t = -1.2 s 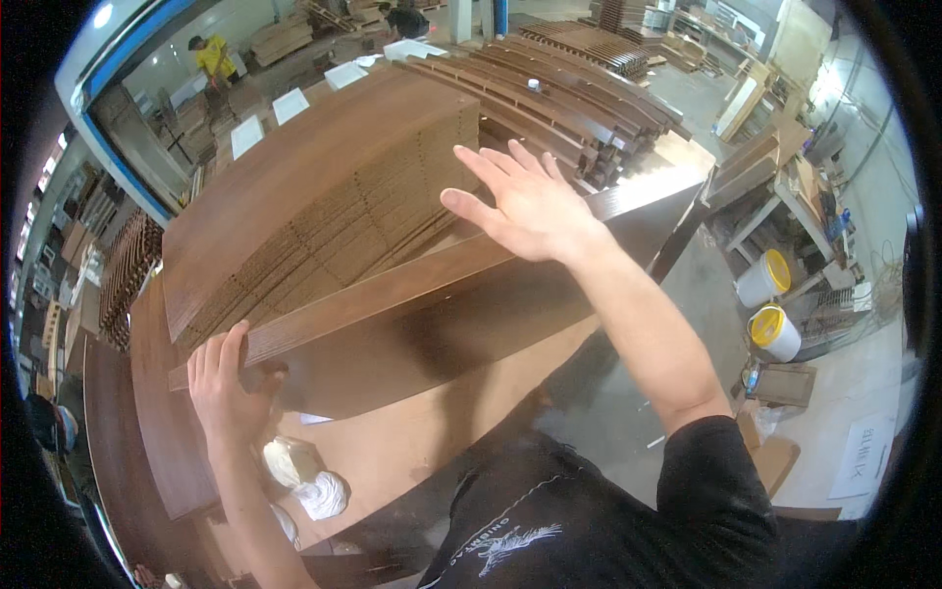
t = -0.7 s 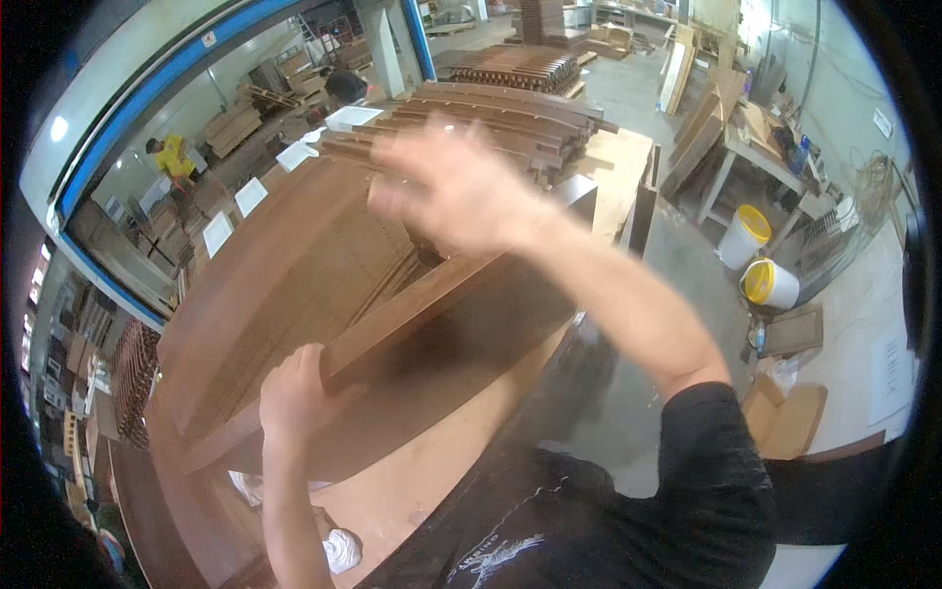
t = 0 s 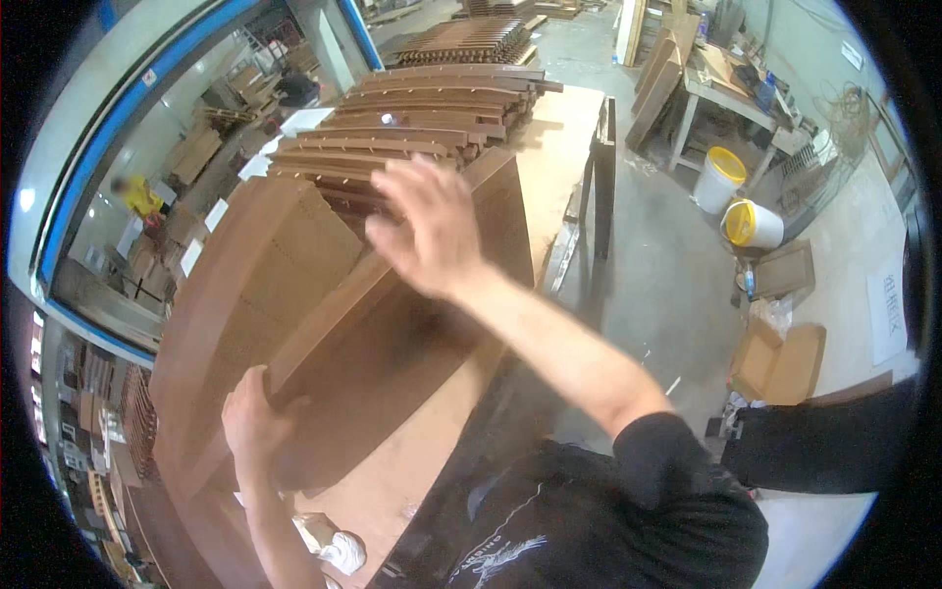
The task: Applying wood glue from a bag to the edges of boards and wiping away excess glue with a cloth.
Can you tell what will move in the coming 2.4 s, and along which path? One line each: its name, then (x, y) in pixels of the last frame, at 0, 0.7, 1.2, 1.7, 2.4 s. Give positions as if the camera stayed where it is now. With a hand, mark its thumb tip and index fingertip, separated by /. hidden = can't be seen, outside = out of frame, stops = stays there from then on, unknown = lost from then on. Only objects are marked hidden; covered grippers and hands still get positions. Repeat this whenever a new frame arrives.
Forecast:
long dark brown wooden board: (397, 339) (319, 403) (304, 426) (291, 435) (291, 438)
left hand: (301, 403)/(262, 372) (259, 448)/(229, 434) (260, 452)/(229, 430) (228, 485)/(204, 462) (227, 489)/(199, 458)
right hand: (372, 229)/(385, 178) (309, 408)/(341, 350) (289, 443)/(281, 414) (263, 353)/(282, 327) (266, 355)/(279, 322)

